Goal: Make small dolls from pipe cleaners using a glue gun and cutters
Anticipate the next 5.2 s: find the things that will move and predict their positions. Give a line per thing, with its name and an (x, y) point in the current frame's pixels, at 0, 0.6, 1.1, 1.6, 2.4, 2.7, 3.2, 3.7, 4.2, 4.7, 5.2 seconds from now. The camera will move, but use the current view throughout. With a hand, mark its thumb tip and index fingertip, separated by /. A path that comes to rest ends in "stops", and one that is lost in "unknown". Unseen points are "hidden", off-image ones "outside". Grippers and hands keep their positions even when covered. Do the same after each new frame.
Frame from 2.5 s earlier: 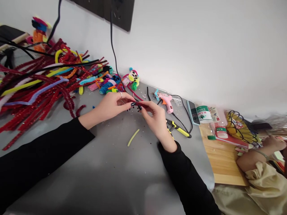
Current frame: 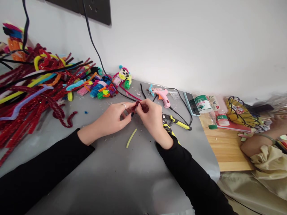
pink glue gun: (161, 94) (161, 94) (160, 92) (162, 93) (148, 93) (147, 93) (146, 94) (148, 94) (149, 93) (149, 93) (156, 97)
short folded dark red pipe cleaner piece: (136, 106) (131, 109) (130, 105) (129, 106) (127, 104) (127, 103) (127, 104) (127, 104) (126, 104) (125, 102) (127, 99)
left hand: (131, 114)/(138, 106) (127, 111)/(130, 111) (124, 106)/(123, 104) (124, 104)/(128, 101) (122, 102)/(126, 100) (122, 102)/(125, 100) (122, 102)/(125, 101) (120, 102)/(124, 101) (119, 101)/(123, 100) (117, 99)/(122, 98) (119, 96)/(122, 94)
right hand: (138, 105)/(137, 107) (132, 116)/(128, 111) (164, 96)/(165, 91) (163, 98)/(167, 96) (151, 101)/(157, 96) (150, 102)/(156, 96) (150, 102)/(155, 97) (153, 102)/(156, 97) (154, 101)/(158, 97) (154, 101)/(159, 97) (156, 100)/(162, 95)

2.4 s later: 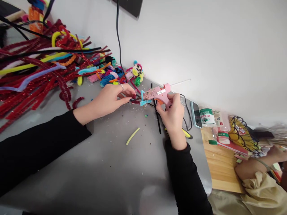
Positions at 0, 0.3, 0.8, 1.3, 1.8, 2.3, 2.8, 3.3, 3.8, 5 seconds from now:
pink glue gun: (157, 94) (156, 95) (156, 95) (158, 95) (158, 95) (159, 95) (164, 100) stops
short folded dark red pipe cleaner piece: (135, 101) (135, 101) (135, 101) (135, 101) (134, 100) (133, 99) (138, 96) (143, 110) (142, 112) (140, 110)
left hand: (131, 98)/(134, 97) (131, 98)/(134, 97) (131, 98)/(134, 98) (129, 97)/(132, 98) (128, 96)/(131, 96) (126, 94)/(131, 94) (131, 91)/(134, 90) (141, 106)/(140, 103) (139, 107)/(144, 107) (142, 110)/(141, 110)
right hand: (158, 104)/(166, 100) (158, 104)/(165, 100) (158, 104)/(164, 100) (160, 104)/(165, 100) (161, 104)/(167, 101) (161, 104)/(168, 101) (163, 103)/(170, 100) (145, 119)/(141, 105) (140, 117)/(141, 110) (140, 112)/(138, 109)

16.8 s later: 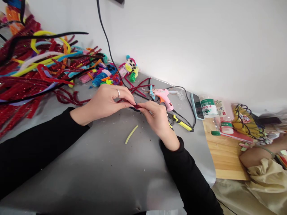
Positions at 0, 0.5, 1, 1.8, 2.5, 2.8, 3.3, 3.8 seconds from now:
left hand: (138, 102)/(135, 107) (138, 100)/(134, 99) (136, 101)/(139, 101) (135, 100)/(137, 102) (138, 102)/(138, 103) (138, 104)/(139, 105) (137, 104)/(136, 105) (137, 104)/(137, 107)
right hand: (138, 106)/(133, 107) (139, 105)/(135, 101) (140, 104)/(135, 103) (137, 106)/(134, 107) (139, 104)/(135, 103) stops

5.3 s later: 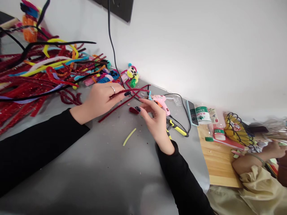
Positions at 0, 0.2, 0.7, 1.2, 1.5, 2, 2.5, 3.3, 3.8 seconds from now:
long dark red pipe cleaner: (132, 90) (169, 84) (157, 107) (153, 105) (141, 101) (136, 103) (135, 105) (136, 99) (133, 98)
left hand: (124, 92)/(126, 96) (123, 94)/(127, 97) (132, 106)/(133, 105) (129, 99)/(132, 97) (132, 97)/(128, 100) (133, 97)/(135, 97) (135, 99)/(133, 100) (125, 81)/(116, 85) (124, 80)/(118, 83)
right hand: (138, 107)/(137, 101) (146, 103)/(143, 95) (166, 96)/(157, 99) (164, 99)/(158, 95) (144, 107)/(138, 103) (141, 109)/(135, 104) (139, 109)/(133, 105) (137, 108)/(137, 98) (142, 107)/(135, 101)

